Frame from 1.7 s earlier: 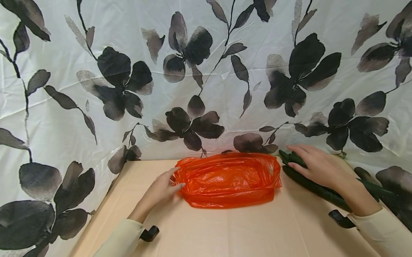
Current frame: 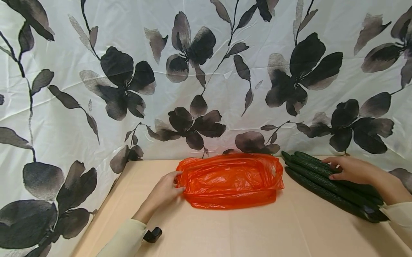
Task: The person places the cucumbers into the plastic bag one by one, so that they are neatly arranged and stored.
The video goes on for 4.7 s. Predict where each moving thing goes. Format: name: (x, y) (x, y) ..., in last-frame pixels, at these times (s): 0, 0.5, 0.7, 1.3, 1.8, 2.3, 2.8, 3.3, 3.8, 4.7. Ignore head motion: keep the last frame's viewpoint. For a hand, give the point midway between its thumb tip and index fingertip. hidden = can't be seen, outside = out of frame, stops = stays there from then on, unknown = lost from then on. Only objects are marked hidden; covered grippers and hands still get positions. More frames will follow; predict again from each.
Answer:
slender bumpy green cucumber: (334, 178) (334, 178) (334, 178) (334, 178) (333, 174) (333, 173) (333, 173) (333, 173) (332, 170) (320, 164)
right hand: (326, 171) (326, 172) (327, 172) (328, 172) (331, 173) (336, 174) (336, 174) (334, 174) (328, 171) (314, 165)

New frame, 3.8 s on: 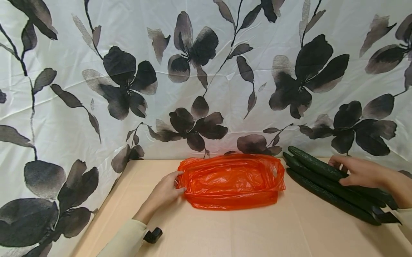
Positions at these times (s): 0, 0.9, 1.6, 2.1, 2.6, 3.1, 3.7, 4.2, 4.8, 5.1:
slender bumpy green cucumber: (336, 175) (324, 169) (309, 170) (299, 170) (288, 171) (274, 169) (258, 166) (245, 165) (233, 171) (232, 178)
right hand: (332, 176) (318, 169) (305, 170) (294, 171) (284, 173) (273, 171) (258, 168) (248, 168) (236, 175) (234, 182)

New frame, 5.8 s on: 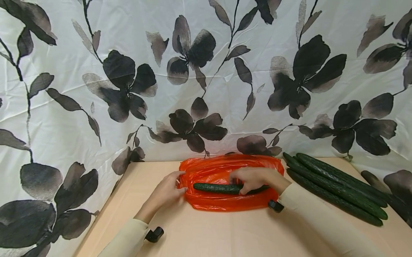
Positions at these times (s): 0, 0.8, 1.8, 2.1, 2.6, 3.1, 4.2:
slender bumpy green cucumber: (230, 189) (230, 195) stops
right hand: (234, 192) (240, 197) (242, 200) (243, 197) (256, 190) (273, 182) (311, 174)

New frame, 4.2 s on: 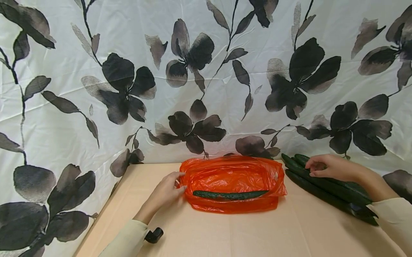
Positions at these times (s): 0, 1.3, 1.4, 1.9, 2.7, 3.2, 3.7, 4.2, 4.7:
right hand: (309, 173) (327, 175) (327, 176) (329, 179) (338, 185) (340, 186) (339, 183) (340, 183) (342, 186)

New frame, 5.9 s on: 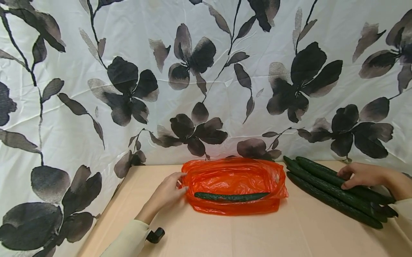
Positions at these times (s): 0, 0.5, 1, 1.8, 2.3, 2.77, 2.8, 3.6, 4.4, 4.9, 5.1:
straight dark green cucumber: (344, 181) (344, 184) (335, 182) (315, 173) (299, 168) (286, 170) (285, 170) (258, 175) (243, 180) (236, 183) (234, 185)
right hand: (341, 184) (339, 184) (329, 179) (306, 170) (290, 167) (278, 169) (277, 169) (258, 176) (245, 182) (237, 185) (236, 186)

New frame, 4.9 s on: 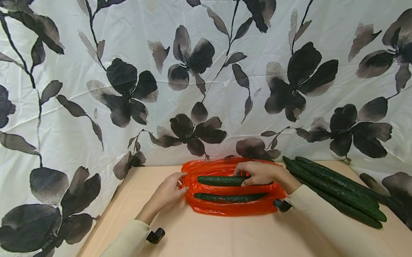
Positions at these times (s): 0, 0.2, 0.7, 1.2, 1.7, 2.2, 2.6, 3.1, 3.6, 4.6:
straight dark green cucumber: (236, 181) (234, 183) (233, 188) (232, 189) stops
right hand: (237, 183) (236, 185) (235, 191) (232, 191) (234, 189) (239, 189) (250, 182) (273, 168) (296, 164) (327, 170)

